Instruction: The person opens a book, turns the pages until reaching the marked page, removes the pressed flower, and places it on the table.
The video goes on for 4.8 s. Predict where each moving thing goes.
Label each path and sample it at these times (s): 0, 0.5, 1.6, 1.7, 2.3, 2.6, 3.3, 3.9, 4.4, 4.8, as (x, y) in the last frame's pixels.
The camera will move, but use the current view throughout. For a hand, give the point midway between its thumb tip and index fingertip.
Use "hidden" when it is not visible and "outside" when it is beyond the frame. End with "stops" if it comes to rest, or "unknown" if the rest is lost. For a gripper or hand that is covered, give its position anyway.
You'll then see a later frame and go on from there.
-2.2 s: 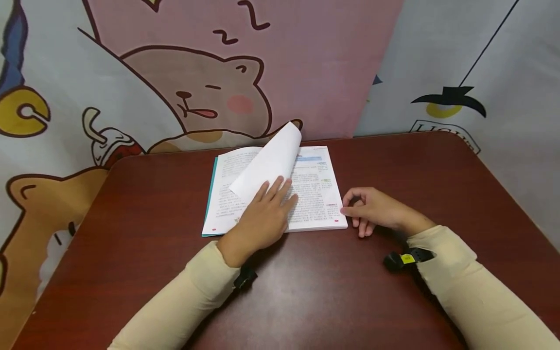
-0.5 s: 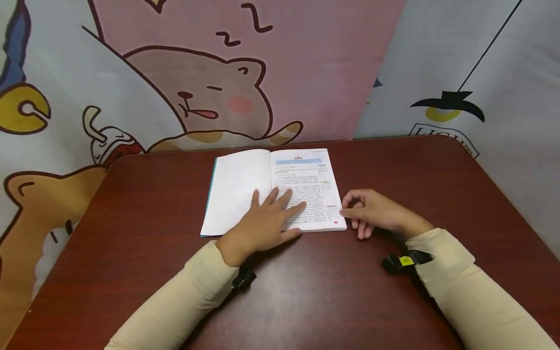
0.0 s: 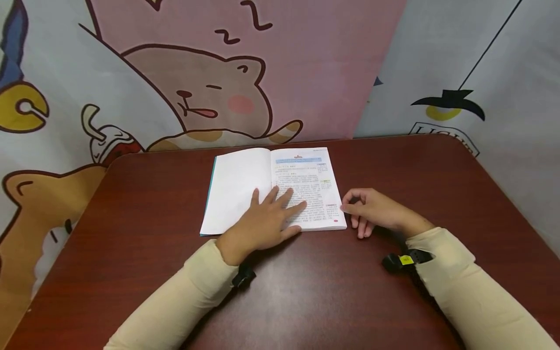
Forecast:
left hand: (310, 217) (310, 215) (312, 222) (311, 221) (310, 220) (311, 217) (312, 211) (310, 209) (310, 202) (309, 207)

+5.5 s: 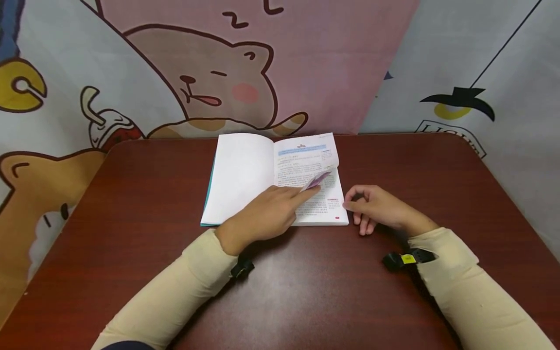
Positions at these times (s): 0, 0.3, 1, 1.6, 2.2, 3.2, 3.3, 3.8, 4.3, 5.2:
left hand: (314, 197) (312, 197) (311, 196) (309, 193) (307, 192) stops

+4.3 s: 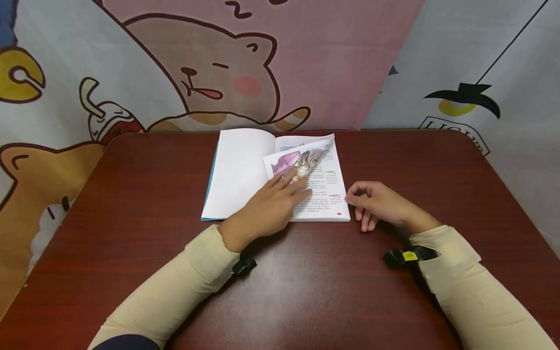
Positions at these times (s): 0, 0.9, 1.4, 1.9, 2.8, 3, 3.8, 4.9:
left hand: (307, 197) (313, 207) (314, 206) (313, 206) (312, 201) (313, 200) (316, 190) (312, 186)

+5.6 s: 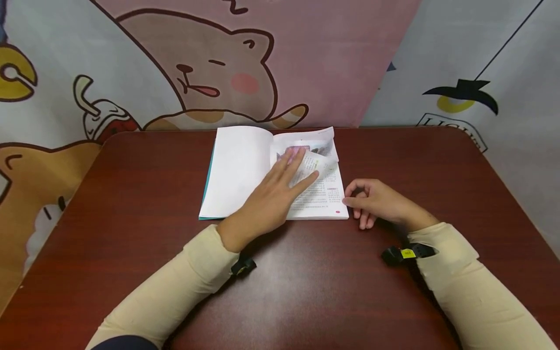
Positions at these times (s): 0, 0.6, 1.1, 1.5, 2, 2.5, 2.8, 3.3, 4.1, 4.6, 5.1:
left hand: (308, 184) (305, 194) (306, 197) (302, 195) (302, 196) (302, 195) (303, 195) (304, 196) (311, 202) unknown

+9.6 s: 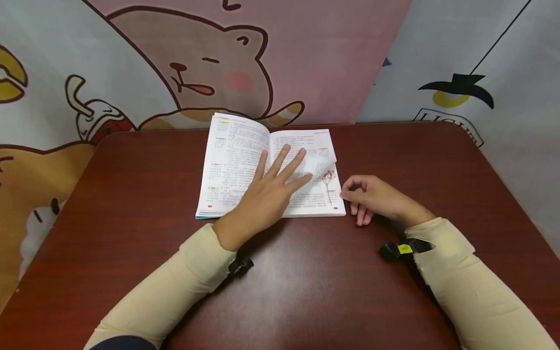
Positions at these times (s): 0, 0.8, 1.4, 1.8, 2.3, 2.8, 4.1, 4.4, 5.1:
left hand: (305, 182) (298, 182) (295, 190) (295, 191) (302, 195) (303, 195) unknown
right hand: (347, 197) (347, 196) (347, 196) (347, 196) (347, 195) (348, 188) (342, 184) stops

